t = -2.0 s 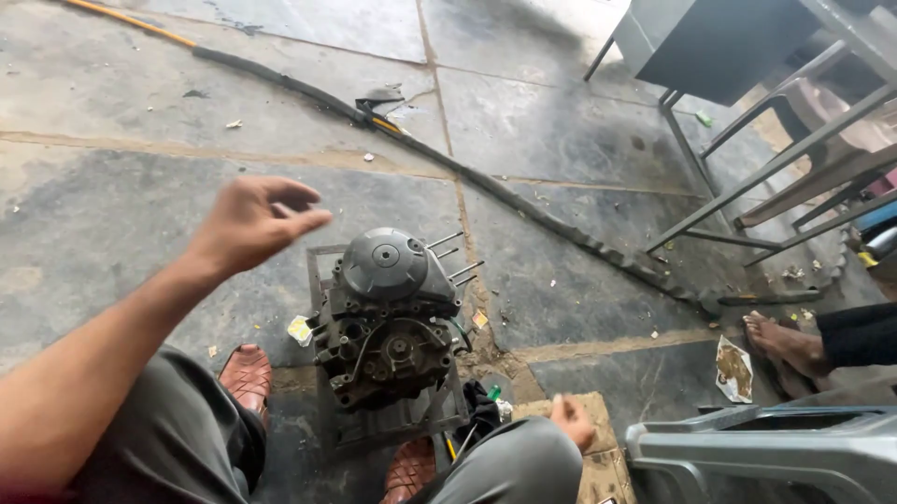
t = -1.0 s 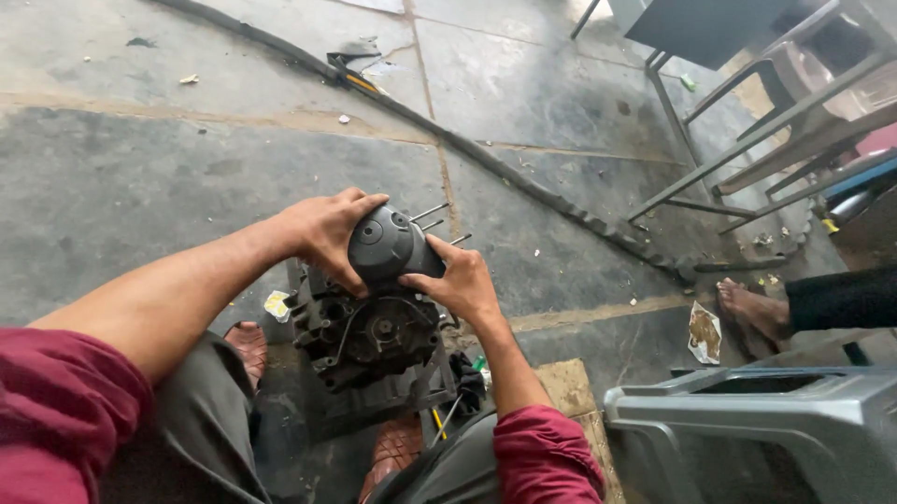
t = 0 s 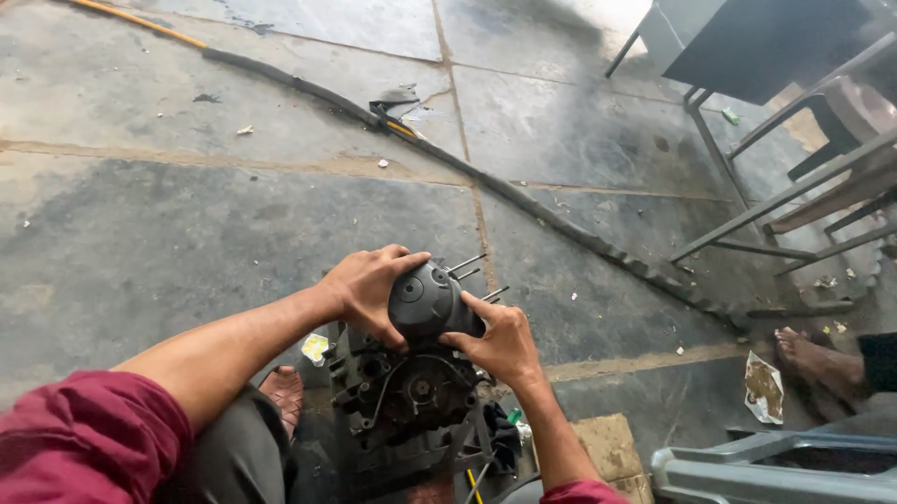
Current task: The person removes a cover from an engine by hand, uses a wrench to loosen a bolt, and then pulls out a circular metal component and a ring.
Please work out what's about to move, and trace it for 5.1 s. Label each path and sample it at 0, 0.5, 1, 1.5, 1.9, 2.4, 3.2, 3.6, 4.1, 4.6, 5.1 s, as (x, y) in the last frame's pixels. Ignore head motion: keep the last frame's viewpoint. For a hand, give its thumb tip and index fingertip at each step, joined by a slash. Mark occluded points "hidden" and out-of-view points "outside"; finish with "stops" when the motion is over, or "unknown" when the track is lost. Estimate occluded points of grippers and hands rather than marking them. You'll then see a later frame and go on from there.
dark grey engine cover: (425, 302) (426, 304) (426, 303) (427, 301) (428, 304) (412, 293) (429, 323) (417, 309) (416, 312) stops
left hand: (398, 348)/(424, 252) (399, 347)/(429, 256) (400, 347)/(430, 263) (401, 345)/(431, 261) (402, 346)/(434, 261) (375, 268)/(376, 265) (376, 342)/(382, 285) (392, 357)/(396, 276) (390, 351)/(398, 280) (396, 348)/(401, 284) (394, 345)/(400, 287)
right hand: (445, 340)/(465, 291) (447, 339)/(456, 298) (446, 342)/(456, 301) (447, 342)/(457, 301) (450, 339)/(463, 296) (465, 349)/(478, 300) (489, 367)/(490, 321) (442, 356)/(463, 279) (442, 354)/(458, 297) (454, 349)/(462, 307) (465, 359)/(469, 315)

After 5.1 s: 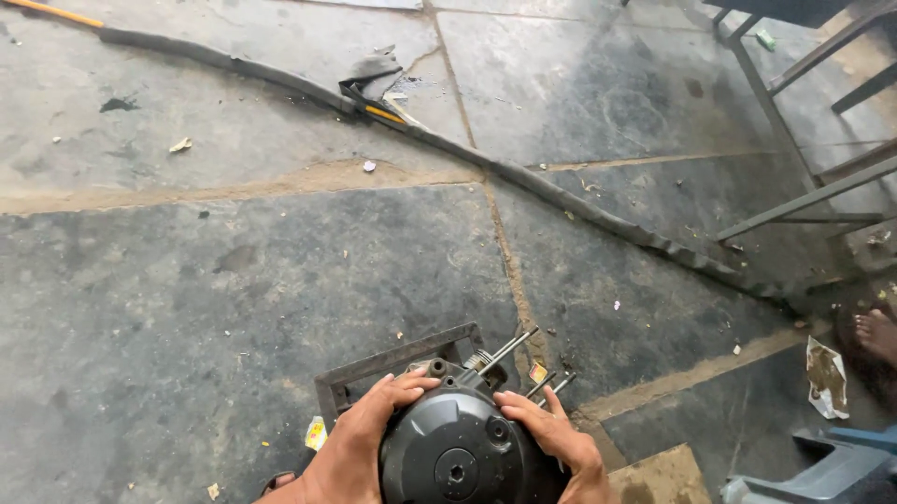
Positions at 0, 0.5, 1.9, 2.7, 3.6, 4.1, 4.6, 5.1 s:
dark grey engine cover: (454, 451) (451, 461) (435, 465) (442, 458) (462, 458) (451, 468) (452, 446) (458, 434)
left hand: (426, 500)/(423, 393) outside/(418, 389) outside/(403, 381) outside/(411, 383) (388, 464)/(397, 398) (368, 473)/(380, 402) outside/(371, 380) outside/(399, 398)
right hand: (525, 500)/(514, 405) outside/(499, 403) outside/(418, 390) outside/(420, 400) (540, 480)/(537, 403) (526, 427)/(500, 403) (519, 413)/(495, 383) (517, 407)/(504, 383)

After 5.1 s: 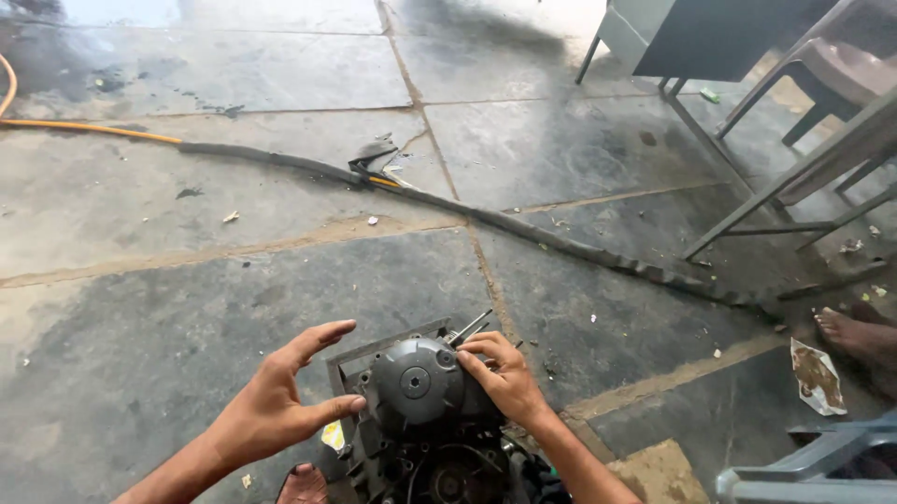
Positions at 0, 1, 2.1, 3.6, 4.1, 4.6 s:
left hand: (358, 406)/(353, 320) (400, 480)/(387, 393) (397, 474)/(390, 396) unknown
right hand: (463, 357)/(455, 345) (463, 354)/(447, 346) (461, 353)/(453, 352) outside outside outside

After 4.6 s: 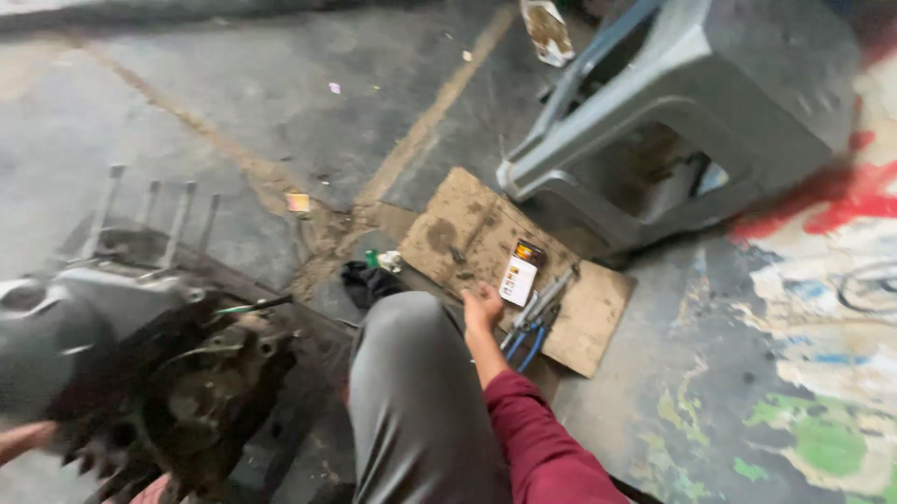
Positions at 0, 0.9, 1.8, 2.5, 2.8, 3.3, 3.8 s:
dark grey engine cover: (63, 329) (125, 316) (140, 315) (152, 321) (152, 317) (139, 326) (146, 326)
left hand: (137, 410)/(33, 292) (93, 424)/outside (116, 418)/outside (114, 422)/outside stops
right hand: (464, 288)/(479, 283) (143, 363)/(72, 270) (178, 355)/(117, 299) (193, 355)/(144, 282) (199, 343)/(165, 282) (177, 357)/(147, 300) (189, 351)/(159, 294)

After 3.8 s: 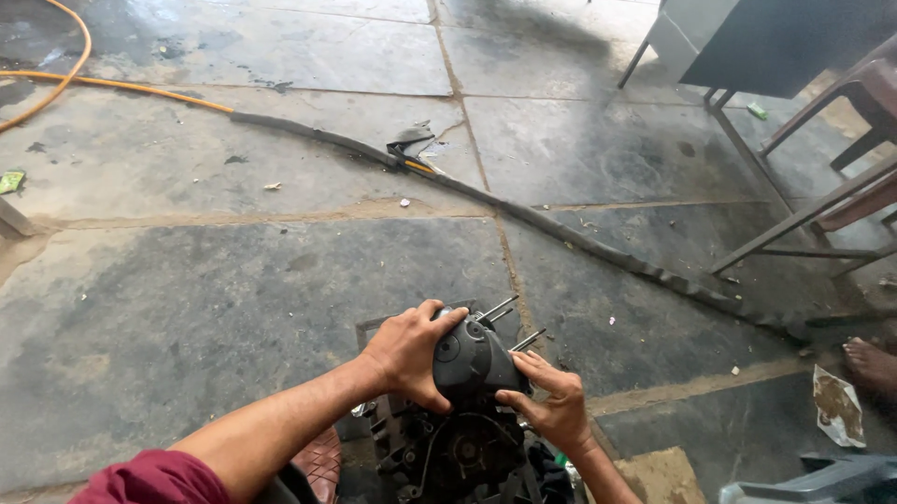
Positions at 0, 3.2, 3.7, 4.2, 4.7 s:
dark grey engine cover: (472, 361) hidden hidden (227, 401) (227, 401)
silver ring wrench: hidden outside outside outside (518, 391)
right hand: (498, 396)/(511, 353) outside outside outside (450, 372)/(458, 366)

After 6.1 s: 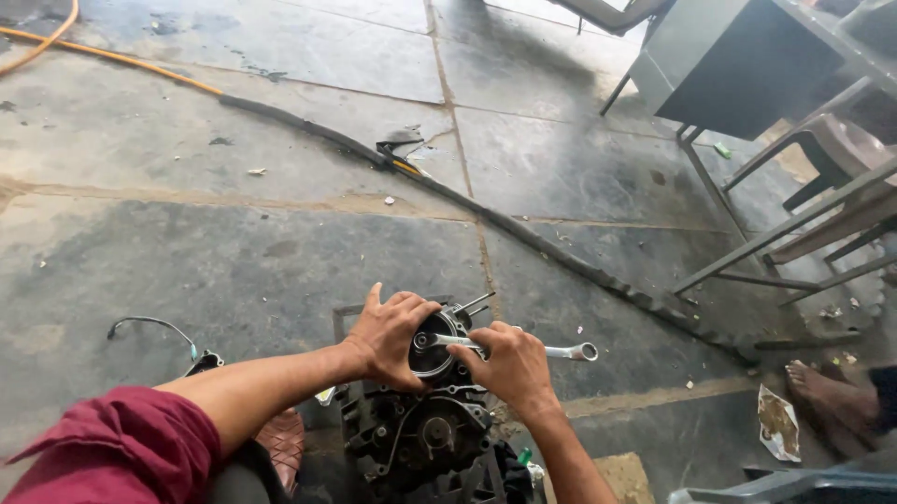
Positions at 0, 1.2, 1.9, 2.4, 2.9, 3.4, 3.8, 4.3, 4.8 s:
silver ring wrench: (507, 346) (523, 325) (580, 331) (574, 415) (586, 430) (515, 493) (515, 493) hidden hidden
left hand: (423, 390)/(434, 306) (451, 364)/(438, 299) (431, 370)/(445, 331) (441, 349)/(416, 326) (433, 341)/(412, 323) (428, 343)/(404, 320) (417, 302)/(402, 308) (417, 301)/(412, 303) (415, 314)/(414, 312)
right hand: (450, 348)/(470, 339) (454, 327)/(474, 349) (485, 333)/(506, 348) (550, 362)/(557, 370) (534, 392)/(545, 407) (517, 384)/(524, 391) (463, 319)/(475, 313) (430, 352)/(419, 338) (414, 365)/(410, 354)

